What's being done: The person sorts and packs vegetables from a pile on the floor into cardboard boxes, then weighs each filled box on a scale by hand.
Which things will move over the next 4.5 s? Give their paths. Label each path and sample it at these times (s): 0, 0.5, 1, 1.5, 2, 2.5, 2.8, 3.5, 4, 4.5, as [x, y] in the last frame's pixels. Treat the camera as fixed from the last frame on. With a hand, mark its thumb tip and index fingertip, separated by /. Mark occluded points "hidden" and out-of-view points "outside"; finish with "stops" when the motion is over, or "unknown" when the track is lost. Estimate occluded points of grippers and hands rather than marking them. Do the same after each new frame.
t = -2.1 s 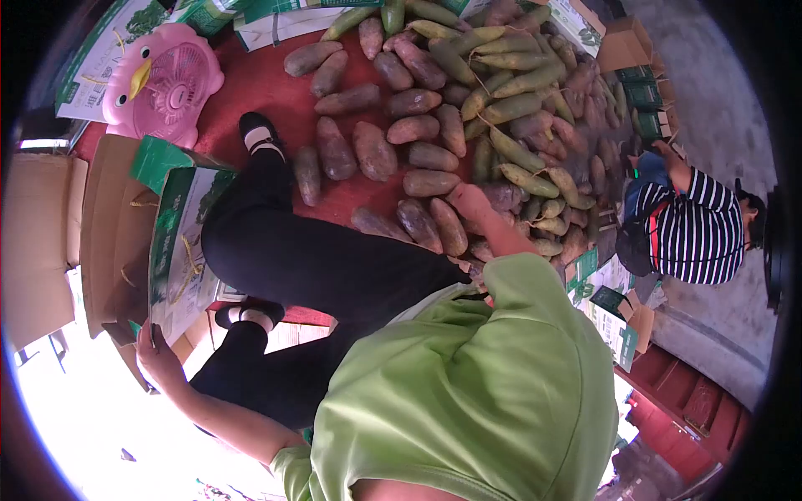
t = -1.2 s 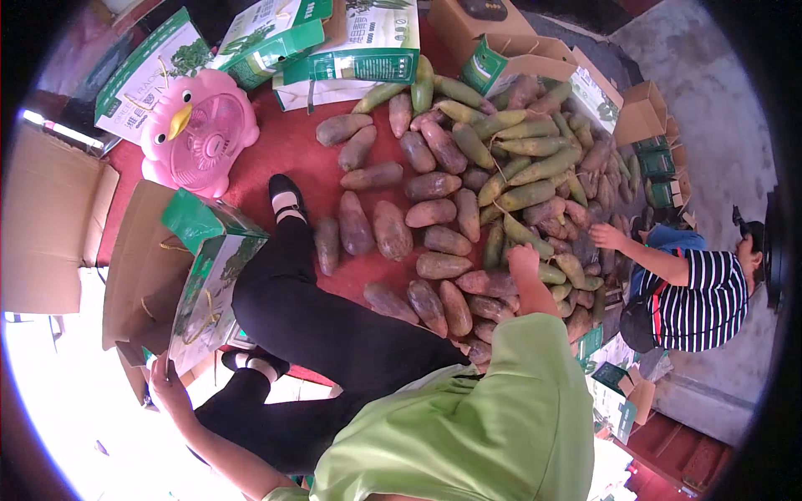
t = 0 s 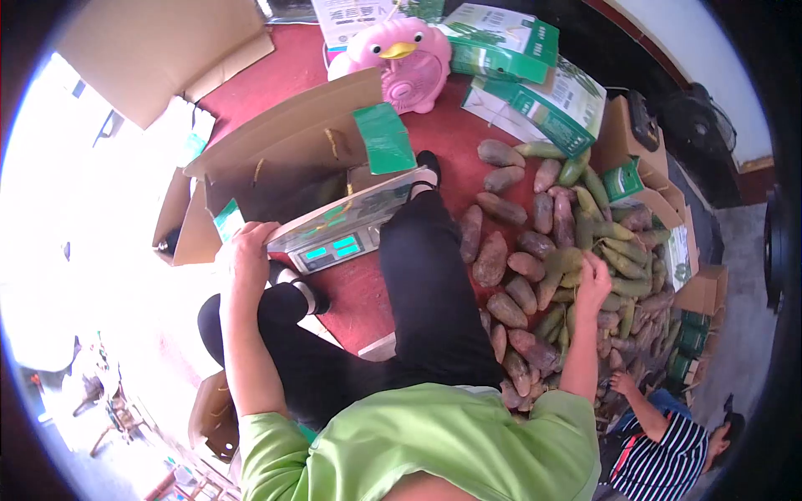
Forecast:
green and white cardboard box: [307, 182] [287, 181] [302, 173] [330, 173] [327, 176] [322, 171] [331, 170] [307, 171] [303, 174] [305, 177]
green radish: [564, 261] [402, 79] hidden hidden hidden hidden hidden hidden hidden hidden
green radish: [579, 331] [579, 331] [579, 331] [579, 331] [579, 331] [580, 334] [579, 337] [579, 296] [474, 103] hidden
left hand: [262, 239]/[274, 227] [258, 251]/[272, 230] [264, 246]/[277, 229] [264, 235]/[274, 221] [259, 229]/[258, 220] [255, 230]/[255, 221] [264, 228]/[263, 220] [263, 241]/[275, 227] [262, 240]/[272, 229] [262, 236]/[273, 222]
right hand: [587, 262]/[589, 256] [503, 39]/[492, 29] [304, 171]/[316, 161] [509, 213]/[510, 210] [560, 302]/[565, 298] [559, 304]/[568, 295] [567, 297]/[569, 295] [604, 298]/[608, 296] [564, 63]/[558, 36] [378, 140]/[377, 120]

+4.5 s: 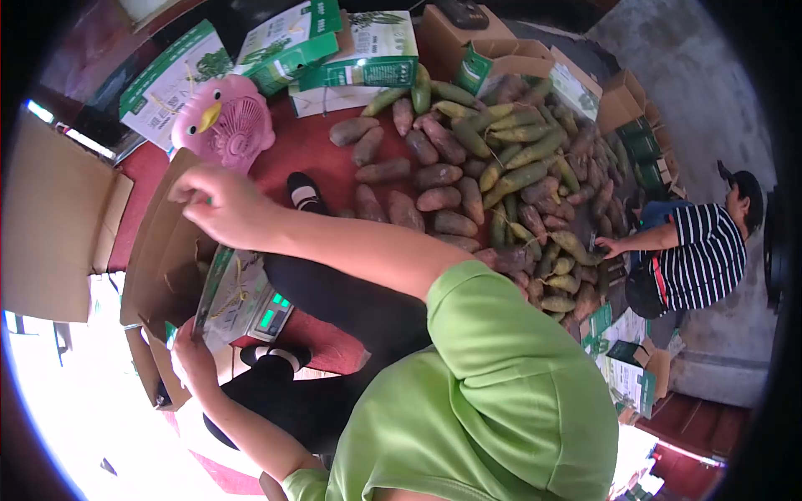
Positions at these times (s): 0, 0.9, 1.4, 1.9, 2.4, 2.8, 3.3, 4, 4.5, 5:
green and white cardboard box: [194, 269] [210, 254] [213, 252] [212, 245] [198, 252] [189, 270] [197, 277] [209, 253] stops
green radish: [524, 234] [524, 234] [530, 234] [532, 240] [491, 206] [368, 136] [146, 242] hidden hidden hidden
right hand: [195, 210]/[185, 198] [494, 229]/[494, 226] [503, 222]/[503, 217] [501, 227]/[504, 229] [492, 191]/[493, 191] [394, 104]/[382, 105] [141, 180]/[142, 188] [353, 178]/[348, 171] [484, 190]/[484, 187] [493, 169]/[494, 162]

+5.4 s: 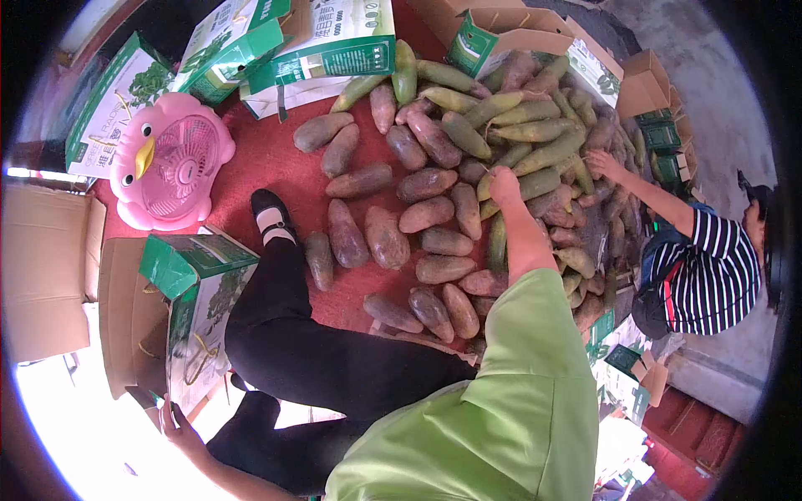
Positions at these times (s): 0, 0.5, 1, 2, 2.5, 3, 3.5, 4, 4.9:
green and white cardboard box: [173, 319] [172, 322] [150, 355] [140, 387] [155, 357] [168, 345] [170, 334] [168, 324] [168, 347]
long green radish: [549, 153] [539, 158] [529, 156] [94, 434] hidden hidden hidden hidden hidden
green radish: [536, 184] [536, 184] [536, 184] [536, 184] [536, 184] [536, 184] [536, 184] [536, 184] [519, 195]
left hand: [172, 408]/[165, 398] [174, 408]/[168, 398] [176, 420]/[168, 404] [181, 433]/[171, 415] [174, 419]/[169, 405] [160, 418]/[153, 404] [154, 418]/[149, 404] [152, 426]/[151, 416] [152, 425]/[147, 411]
right hand: [494, 180]/[494, 172] [495, 178]/[492, 173] [515, 156]/[511, 151] unknown

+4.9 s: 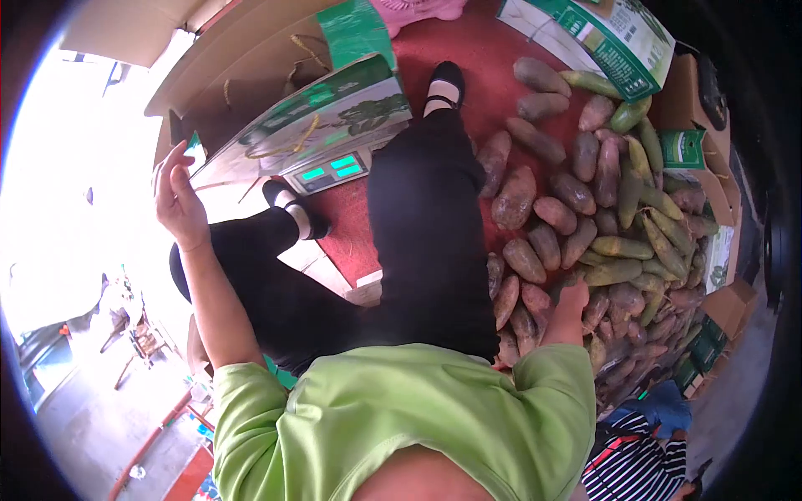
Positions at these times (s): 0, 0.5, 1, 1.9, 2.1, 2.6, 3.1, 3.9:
green and white cardboard box: [282, 100] [236, 111] [202, 111] [204, 110] [218, 121] [272, 105] [288, 103] [260, 124]
green radish: [612, 272] [618, 277] [597, 232] [223, 105] hidden hidden hidden hidden
left hand: [175, 164]/[182, 145] [216, 179]/[211, 160] [221, 194]/[217, 177] [216, 184]/[213, 167] [209, 179]/[208, 161] [193, 172]/[194, 157] [173, 169]/[178, 155] [164, 170]/[168, 155]
right hand: [571, 283]/[579, 277] [600, 290]/[597, 299] [629, 242]/[628, 241] [225, 76]/[251, 51] [201, 93]/[230, 67] [581, 238]/[583, 235] [553, 319]/[554, 319] [529, 285]/[528, 284]

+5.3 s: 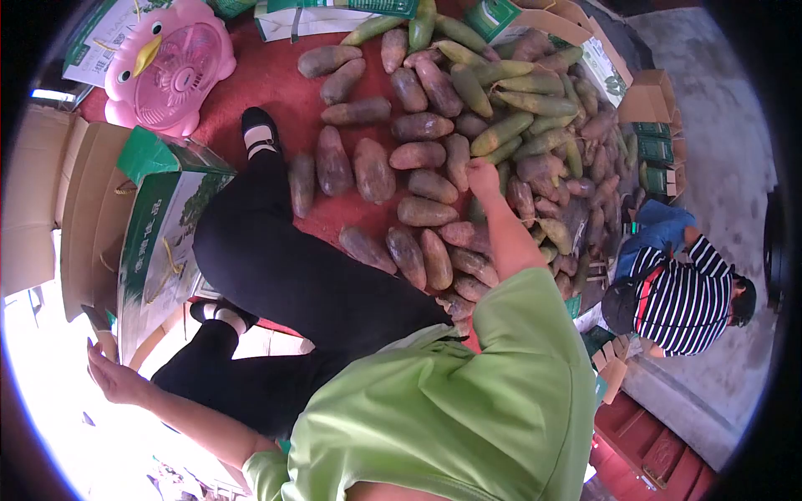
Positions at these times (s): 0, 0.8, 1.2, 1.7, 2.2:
green and white cardboard box: [140, 232] [136, 241] [112, 257] [91, 288] [92, 305]
thick dark green radish: [471, 90] [472, 89] [480, 98] outside [100, 266]
left hand: [90, 350]/[90, 340] [95, 344]/[92, 332] [124, 336]/[120, 330] [135, 353]/[124, 348] [128, 355]/[119, 349]
right hand: [466, 169]/[467, 164] [456, 95]/[460, 71] [473, 92]/[493, 78] outside [81, 266]/[77, 228]

